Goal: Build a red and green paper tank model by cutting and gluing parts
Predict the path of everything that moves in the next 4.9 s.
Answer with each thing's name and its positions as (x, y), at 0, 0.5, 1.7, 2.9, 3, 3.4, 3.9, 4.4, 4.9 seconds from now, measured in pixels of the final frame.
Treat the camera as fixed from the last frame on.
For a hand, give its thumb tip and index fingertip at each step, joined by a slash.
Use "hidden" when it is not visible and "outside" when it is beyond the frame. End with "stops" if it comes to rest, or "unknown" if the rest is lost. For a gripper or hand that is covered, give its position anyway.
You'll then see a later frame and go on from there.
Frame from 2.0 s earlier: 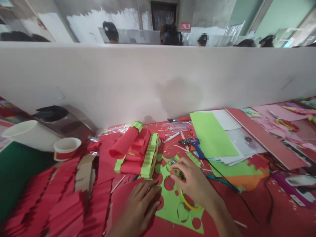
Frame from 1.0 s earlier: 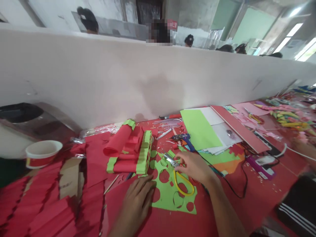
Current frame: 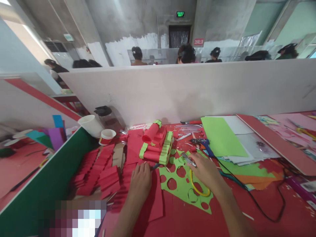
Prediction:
blue-grey marker pen: (155, 167) (162, 170) (178, 166) (193, 182) (192, 181) (192, 182) (192, 182) (193, 180) (196, 182)
left hand: (148, 171)/(150, 171) (148, 172)/(154, 169) (172, 177)/(173, 180) (175, 189)/(176, 183) stops
right hand: (189, 163)/(188, 159) (183, 164)/(181, 165) (170, 168)/(173, 172) (185, 181)/(187, 184) (185, 182)/(186, 184) (186, 182)/(186, 185) (185, 182)/(186, 186) (187, 181)/(188, 183) (190, 183)/(192, 185)

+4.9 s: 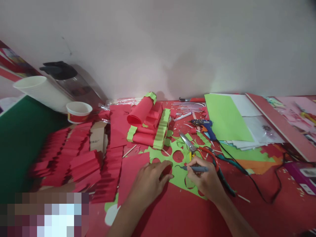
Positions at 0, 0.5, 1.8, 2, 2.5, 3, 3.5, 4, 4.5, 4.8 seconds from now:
blue-grey marker pen: (196, 169) (195, 170) (192, 171) (193, 170) (194, 170) (204, 164) (188, 166) (184, 166) (201, 162) (176, 137)
left hand: (171, 176)/(171, 168) (170, 176)/(171, 168) (171, 176)/(171, 168) (170, 176)/(171, 168) (170, 176)/(171, 168) (166, 171)/(169, 161) (165, 166)/(168, 165) (167, 169)/(171, 167) (164, 165)/(170, 157) (160, 164)/(167, 155)
right hand: (188, 169)/(191, 172) (187, 170)/(189, 174) (185, 172)/(187, 176) (186, 172)/(189, 175) (186, 171)/(190, 175) (195, 161)/(198, 163) (190, 165)/(189, 164) (186, 170)/(183, 165) (193, 160)/(187, 155) (193, 147)/(181, 135)

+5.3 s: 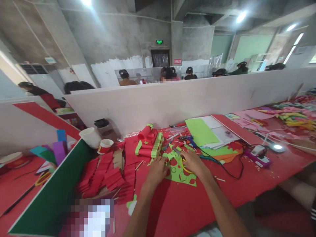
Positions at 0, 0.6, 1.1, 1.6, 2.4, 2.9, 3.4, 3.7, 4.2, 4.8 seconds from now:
yellow-handled scissors: (184, 163) (182, 153) (185, 150) (184, 158) (184, 162) (181, 163) (180, 163) (179, 163) stops
green paper sheet with round holes: (176, 169) (176, 167) (164, 155) (156, 149) (157, 150) (161, 151) (160, 152) (159, 152) (161, 154) (161, 155)
left hand: (167, 166)/(167, 162) (170, 167)/(169, 166) (162, 150)/(160, 152) (153, 144)/(152, 146) (154, 145)/(152, 148) (159, 147)/(157, 150) (158, 147)/(156, 150) (157, 147)/(155, 150) (161, 149)/(159, 151) (161, 149)/(158, 151)
right hand: (185, 163)/(181, 156) (184, 156)/(182, 146) (181, 149)/(178, 144) (179, 161)/(176, 157) (177, 165)/(175, 167) (175, 164)/(170, 164) (171, 164)/(171, 166) (169, 164)/(170, 163) (170, 163)/(170, 162) (169, 163)/(169, 158)

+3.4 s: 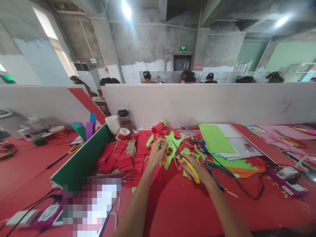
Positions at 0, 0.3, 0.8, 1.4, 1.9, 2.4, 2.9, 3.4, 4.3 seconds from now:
green paper sheet with round holes: (170, 147) (169, 146) (171, 149) (171, 150) (171, 150) (171, 153) (171, 154) (175, 148) (176, 143)
left hand: (169, 142)/(166, 145) (168, 142)/(165, 144) (172, 144)/(169, 147) (172, 144)/(168, 147) (172, 145)/(169, 147) (173, 147)/(170, 150) (173, 148)/(170, 151) (165, 141)/(159, 135) (177, 143)/(173, 145)
right hand: (179, 161)/(179, 164) (177, 161)/(177, 161) (179, 160)/(178, 160) (177, 160)/(177, 156) (179, 160)/(178, 158) (180, 161)/(179, 160) (180, 162)/(181, 164) (182, 158)/(183, 160) (182, 156)/(181, 155)

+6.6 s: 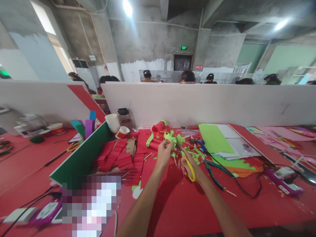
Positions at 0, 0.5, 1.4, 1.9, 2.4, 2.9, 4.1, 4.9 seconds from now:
yellow-handled scissors: (186, 160) (187, 159) (187, 160) (187, 160) (187, 160) (187, 159) (189, 161) (192, 157)
left hand: (175, 141)/(171, 146) (176, 142)/(171, 147) (175, 143)/(171, 147) (175, 144)/(171, 147) (176, 144)/(172, 148) (176, 144)/(171, 148) (175, 147)/(170, 151) (175, 151)/(176, 150)
right hand: (181, 158)/(178, 149) (182, 157)/(181, 148) (180, 158)/(180, 148) (180, 158)/(180, 148) (180, 158)/(180, 148) (179, 159)/(180, 148) (181, 161)/(180, 160) (186, 154)/(182, 152)

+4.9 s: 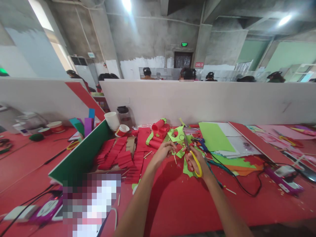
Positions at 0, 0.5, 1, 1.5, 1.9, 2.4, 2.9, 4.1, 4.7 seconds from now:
green paper sheet with round holes: (178, 138) (173, 137) (172, 139) (171, 140) (172, 140) (172, 137) stops
left hand: (175, 149)/(176, 149) (179, 141)/(177, 149) (177, 142)/(174, 148) stops
right hand: (187, 153)/(183, 150) (180, 157)/(179, 155) stops

